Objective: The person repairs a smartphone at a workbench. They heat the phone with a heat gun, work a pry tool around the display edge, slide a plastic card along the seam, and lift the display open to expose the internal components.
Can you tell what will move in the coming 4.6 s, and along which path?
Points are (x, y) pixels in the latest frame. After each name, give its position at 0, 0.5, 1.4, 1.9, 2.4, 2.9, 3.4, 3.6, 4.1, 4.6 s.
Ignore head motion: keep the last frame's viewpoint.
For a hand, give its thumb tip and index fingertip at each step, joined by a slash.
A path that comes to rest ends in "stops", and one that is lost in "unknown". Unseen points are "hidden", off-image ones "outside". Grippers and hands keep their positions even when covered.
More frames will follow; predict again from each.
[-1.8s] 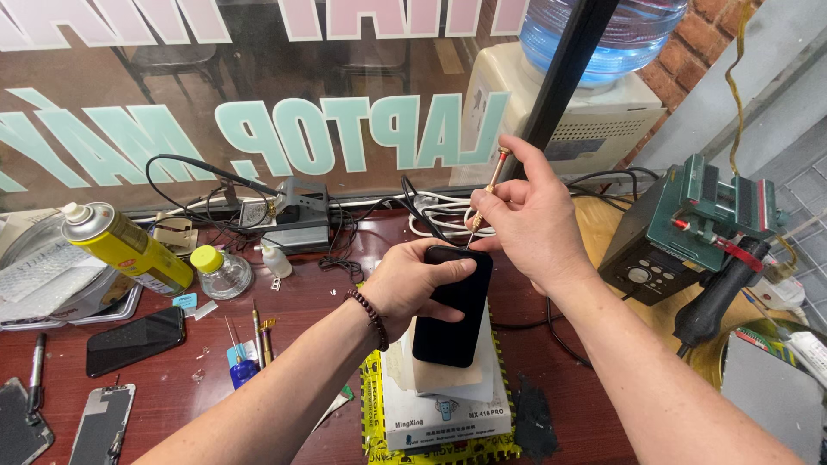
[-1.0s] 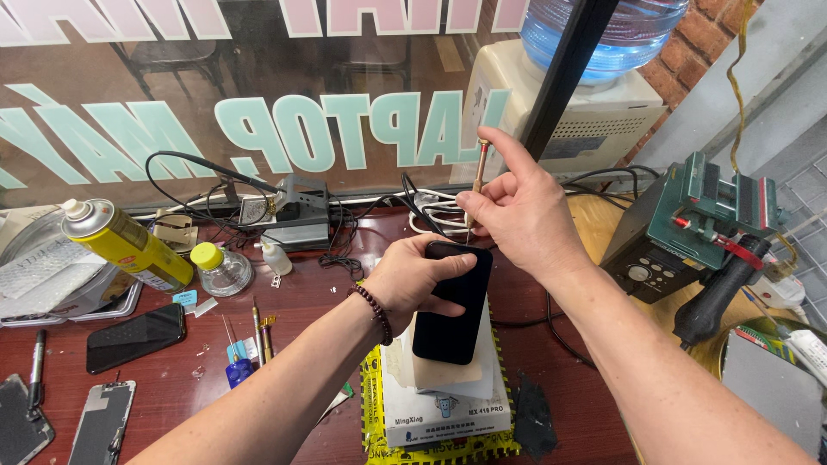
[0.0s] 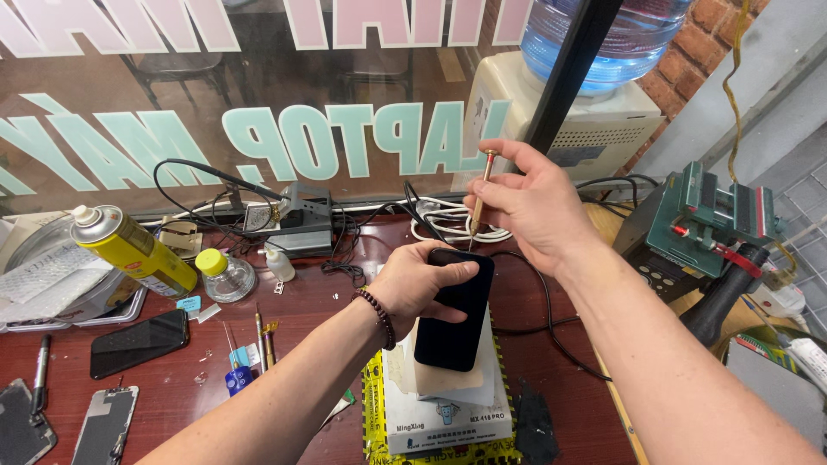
black smartphone: (454, 311) (453, 311) (454, 312) (455, 314) (455, 314) (460, 289) (501, 299) (499, 300) (489, 289) (482, 313)
gold precision screwdriver: (481, 198) (476, 198) (478, 197) (482, 200) (502, 194) (497, 246) (497, 235) (496, 235) (492, 226) (479, 255)
left hand: (473, 267)/(469, 267) (472, 268)/(468, 267) (471, 263)/(472, 253) (473, 263)/(476, 255) (474, 262)/(475, 257) (425, 221)/(433, 220) (436, 257)/(436, 262) (435, 253)/(431, 257) (427, 244)/(422, 254) (418, 267)/(416, 278)
right hand: (476, 181)/(479, 147) (464, 183)/(474, 146) (465, 185)/(474, 146) (473, 174)/(478, 144) (509, 170)/(517, 143) (462, 263)/(469, 253) (483, 272)/(480, 262) (482, 271)/(480, 261) (477, 257)/(476, 249) (466, 287)/(462, 278)

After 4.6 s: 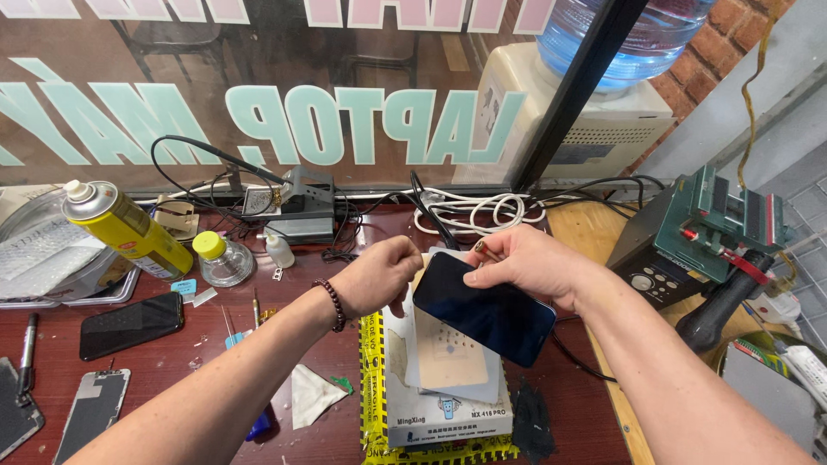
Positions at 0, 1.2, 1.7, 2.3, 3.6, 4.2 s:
black smartphone: (485, 309) (468, 300) (424, 295) (447, 326) (446, 336) (446, 336)
gold precision screwdriver: (483, 251) (521, 318) (528, 330) (514, 284) (215, 388) (224, 369)
left hand: (420, 260)/(417, 271) (381, 250)/(385, 267) (381, 294)/(395, 287) (414, 310)/(405, 296) (261, 343)/(244, 349) (249, 335)/(251, 321)
right hand: (469, 282)/(465, 273) (497, 279)/(516, 291) (490, 296)/(491, 294) (502, 235)/(494, 240) (381, 270)/(378, 263) (433, 246)/(426, 243)

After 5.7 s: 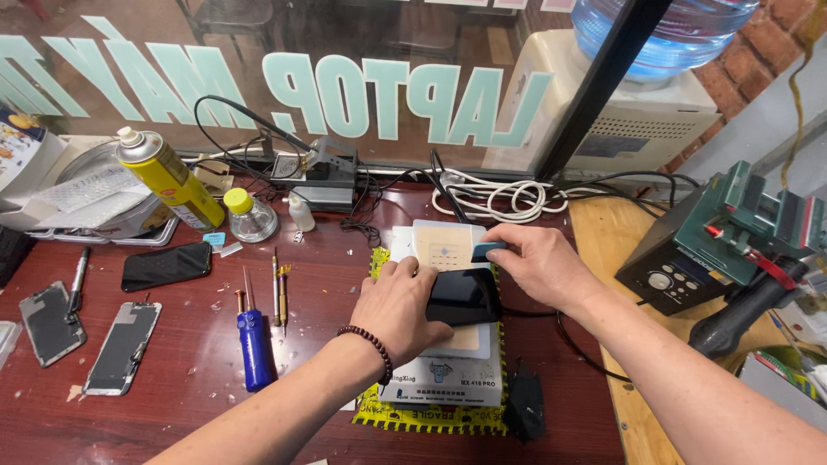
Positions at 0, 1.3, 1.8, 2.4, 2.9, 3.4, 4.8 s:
blue plastic pry pick: (487, 252) (478, 265) (478, 266) (472, 266) (469, 267) hidden (471, 261)
small translucent dropper bottle: (301, 213) (301, 213) (301, 213) (301, 213) (301, 213) (300, 213) (514, 294)
left hand: (447, 335)/(432, 282) (442, 334)/(432, 282) (433, 334)/(429, 279) (433, 332)/(419, 290) (434, 331)/(421, 290) (305, 201)/(286, 190) (430, 327)/(421, 269)
right hand: (491, 256)/(485, 244) (482, 269)/(478, 256) (485, 274)/(478, 260) (483, 274)/(476, 261) (478, 275)/(472, 263) (477, 254)/(482, 252) (498, 301)/(510, 278)

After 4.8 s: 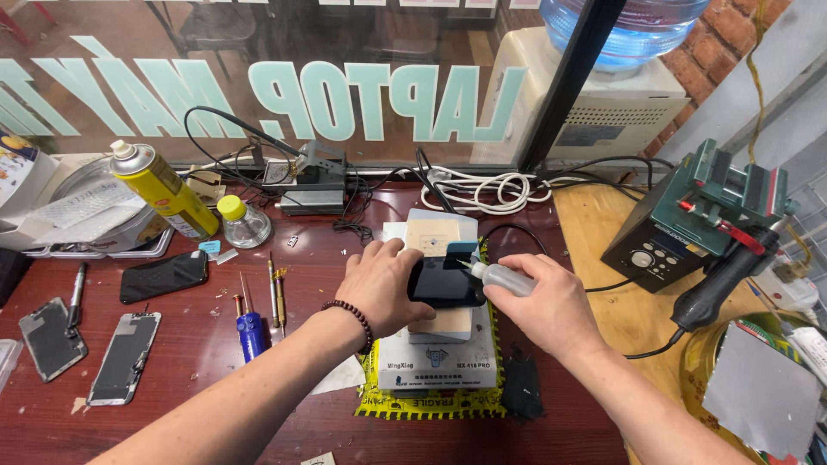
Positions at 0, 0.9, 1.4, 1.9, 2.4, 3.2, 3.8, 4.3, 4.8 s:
blue plastic pry pick: (461, 248) (461, 248) (461, 248) (461, 248) (461, 248) (465, 250) (470, 253) (456, 252) (435, 249)
small translucent dropper bottle: (505, 278) (508, 272) (512, 255) (368, 223) (216, 267) stops
left hand: (427, 317)/(415, 263) (427, 318)/(421, 265) (448, 285)/(423, 229) (364, 221)/(363, 221) (227, 266)/(204, 260) (420, 306)/(383, 247) (430, 315)/(412, 274) (429, 317)/(412, 272) (433, 318)/(416, 268)
right hand: (491, 288)/(501, 265) (496, 282)/(505, 261) (503, 264)/(504, 242) (458, 227)/(464, 205) (486, 258)/(480, 210) (475, 261)/(473, 249) (479, 264)/(477, 253) (465, 261)/(464, 251) (442, 261)/(441, 253)

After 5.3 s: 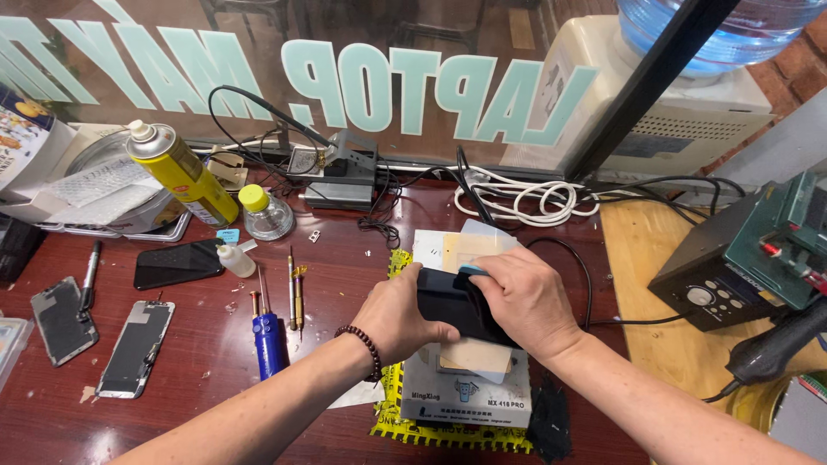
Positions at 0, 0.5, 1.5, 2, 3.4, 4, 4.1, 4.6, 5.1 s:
blue plastic pry pick: (473, 270) (460, 269) (444, 266) (462, 268) (529, 262) (529, 271) (529, 270) (518, 276) (509, 279)
left hand: (455, 341)/(420, 287) (454, 341)/(417, 289) (465, 345)/(441, 277) (467, 344)/(433, 267) (462, 337)/(457, 263) (463, 338)/(451, 282) stops
right hand: (478, 279)/(476, 267) (463, 276)/(461, 265) (456, 276)/(450, 262) (477, 280)/(475, 266) (532, 271)/(524, 248) (521, 278)/(513, 258) (523, 279)/(515, 258) (520, 282)/(513, 265) (515, 286)/(508, 270)

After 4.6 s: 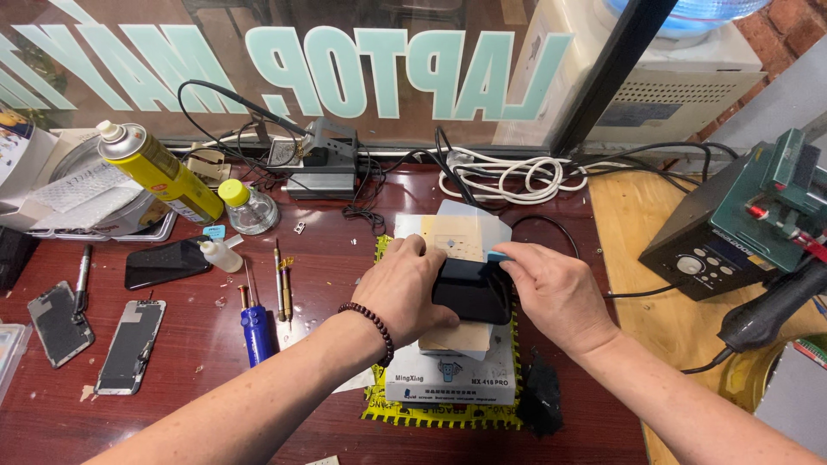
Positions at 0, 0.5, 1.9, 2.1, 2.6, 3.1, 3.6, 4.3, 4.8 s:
blue plastic pry pick: (498, 256) (489, 259) (492, 255) (491, 261) (486, 243) (487, 257) (466, 253) (471, 251) (451, 250)
left hand: (451, 325)/(437, 272) (450, 325)/(437, 271) (457, 325)/(449, 267) (458, 326)/(450, 265) (456, 325)/(452, 259) (446, 321)/(445, 262) (441, 323)/(438, 269) (437, 320)/(415, 263) (438, 324)/(418, 257)
right hand: (506, 263)/(498, 246) (501, 267)/(494, 251) (502, 262)/(500, 251) (503, 267)/(497, 253) (492, 253)/(489, 239) (493, 263)/(492, 253) (472, 260)/(471, 251) (476, 261)/(476, 248) (455, 258)/(455, 248)

